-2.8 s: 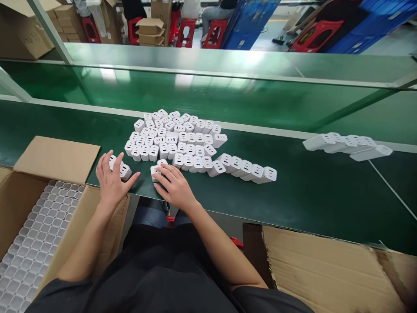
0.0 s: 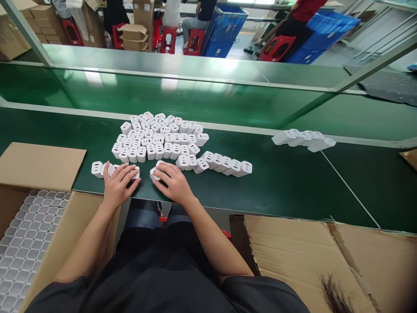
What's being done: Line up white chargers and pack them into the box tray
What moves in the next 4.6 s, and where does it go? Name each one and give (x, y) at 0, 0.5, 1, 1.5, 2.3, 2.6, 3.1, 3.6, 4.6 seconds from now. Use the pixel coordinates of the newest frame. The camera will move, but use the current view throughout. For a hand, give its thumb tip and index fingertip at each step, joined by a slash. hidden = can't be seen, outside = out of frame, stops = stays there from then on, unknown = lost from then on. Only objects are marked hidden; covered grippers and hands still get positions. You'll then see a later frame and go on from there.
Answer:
white charger shell: (135, 173) (134, 173) (134, 174) (133, 175) (125, 173) (125, 173) (125, 173) (125, 173) hidden
white charger shell: (161, 166) (150, 173) (144, 172) (139, 173) stops
white charger shell: (155, 174) (152, 182) (152, 177) (149, 172) stops
white charger shell: (192, 161) (192, 161) (192, 161) (190, 166) (186, 176) (186, 176) (186, 177) (176, 177) (172, 178)
white charger shell: (201, 166) (201, 166) (201, 166) (201, 166) (201, 166) (201, 166) (199, 174) (188, 181) (182, 179)
white charger shell: hidden hidden hidden hidden hidden (171, 175) (165, 173) (164, 175) (163, 177)
left hand: (137, 178)/(139, 171) (136, 179)/(139, 171) (142, 184)/(142, 169) (141, 182)/(139, 170) (177, 169)/(179, 159) (162, 173)/(178, 174) (166, 179)/(170, 169) (166, 181)/(166, 167) (160, 184)/(160, 168)
right hand: (155, 179)/(152, 176) (157, 183)/(145, 177) (161, 174)/(140, 167) (182, 165)/(189, 152) (183, 182)/(183, 174) (188, 182)/(186, 173) (208, 179)/(198, 173) (184, 184)/(176, 171) (179, 187)/(177, 169)

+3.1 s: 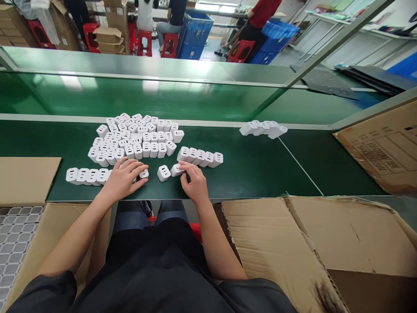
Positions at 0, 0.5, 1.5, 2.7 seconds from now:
white charger shell: (164, 173) (154, 175) (151, 176) (151, 176)
white charger shell: (177, 170) (166, 177) (160, 176) (160, 176)
left hand: (145, 177)/(148, 168) (146, 179)/(145, 166) (140, 183)/(140, 168) (119, 181)/(115, 160)
right hand: (184, 173)/(176, 169) (162, 180)/(154, 168) (158, 184)/(154, 167) (155, 187)/(153, 167)

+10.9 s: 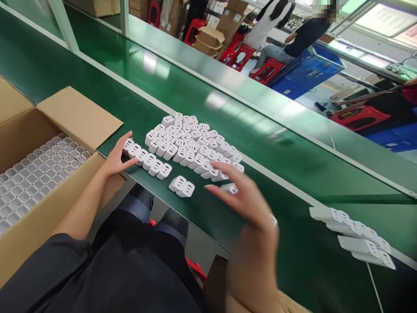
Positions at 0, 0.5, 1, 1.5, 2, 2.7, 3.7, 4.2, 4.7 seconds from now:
white charger shell: (128, 146) (153, 163) (163, 160) (160, 160) (157, 163) (168, 179) stops
white charger shell: (135, 151) (159, 167) (168, 169) (167, 168) (166, 168) (178, 183) stops
white charger shell: (142, 156) (167, 171) (174, 175) (174, 173) (175, 172) (189, 180) outside outside (411, 247)
left hand: (139, 160)/(132, 132) (162, 181)/(162, 152) (162, 181)/(159, 142) (159, 173)/(161, 145) (157, 172)/(160, 145) (169, 188)/(179, 168) (161, 184)/(171, 163) unknown
right hand: (211, 185)/(210, 163) (181, 189)/(179, 175) (188, 192)/(183, 179) (190, 192)/(185, 180) (189, 192)/(186, 179) (205, 202)/(199, 188) (379, 222)/(389, 206) (374, 253)/(378, 239) unknown

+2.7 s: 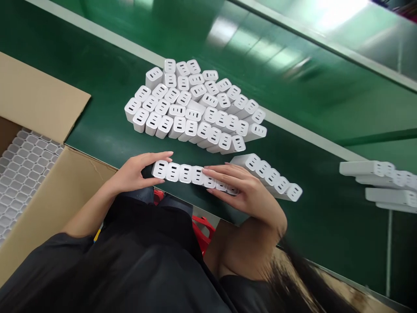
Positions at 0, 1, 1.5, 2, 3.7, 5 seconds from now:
white charger shell: (160, 170) (158, 164) (159, 166) (159, 168) (134, 155) (6, 162)
white charger shell: (173, 172) (171, 167) (171, 169) (172, 171) (138, 175) (10, 174)
white charger shell: (186, 174) hidden outside outside hidden hidden
left hand: (163, 180)/(172, 152) (155, 173)/(161, 144) unknown
right hand: (210, 187)/(201, 172) outside (415, 203)/outside unknown

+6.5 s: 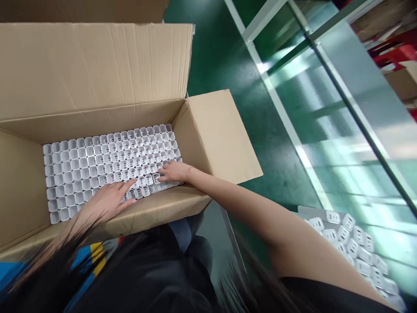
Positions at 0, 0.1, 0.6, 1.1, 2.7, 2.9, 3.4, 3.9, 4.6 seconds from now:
right hand: (167, 174)/(160, 180) (170, 173)/(161, 179) (170, 182)/(162, 188) (168, 187)/(152, 185) outside outside outside outside (187, 172)/(186, 174)

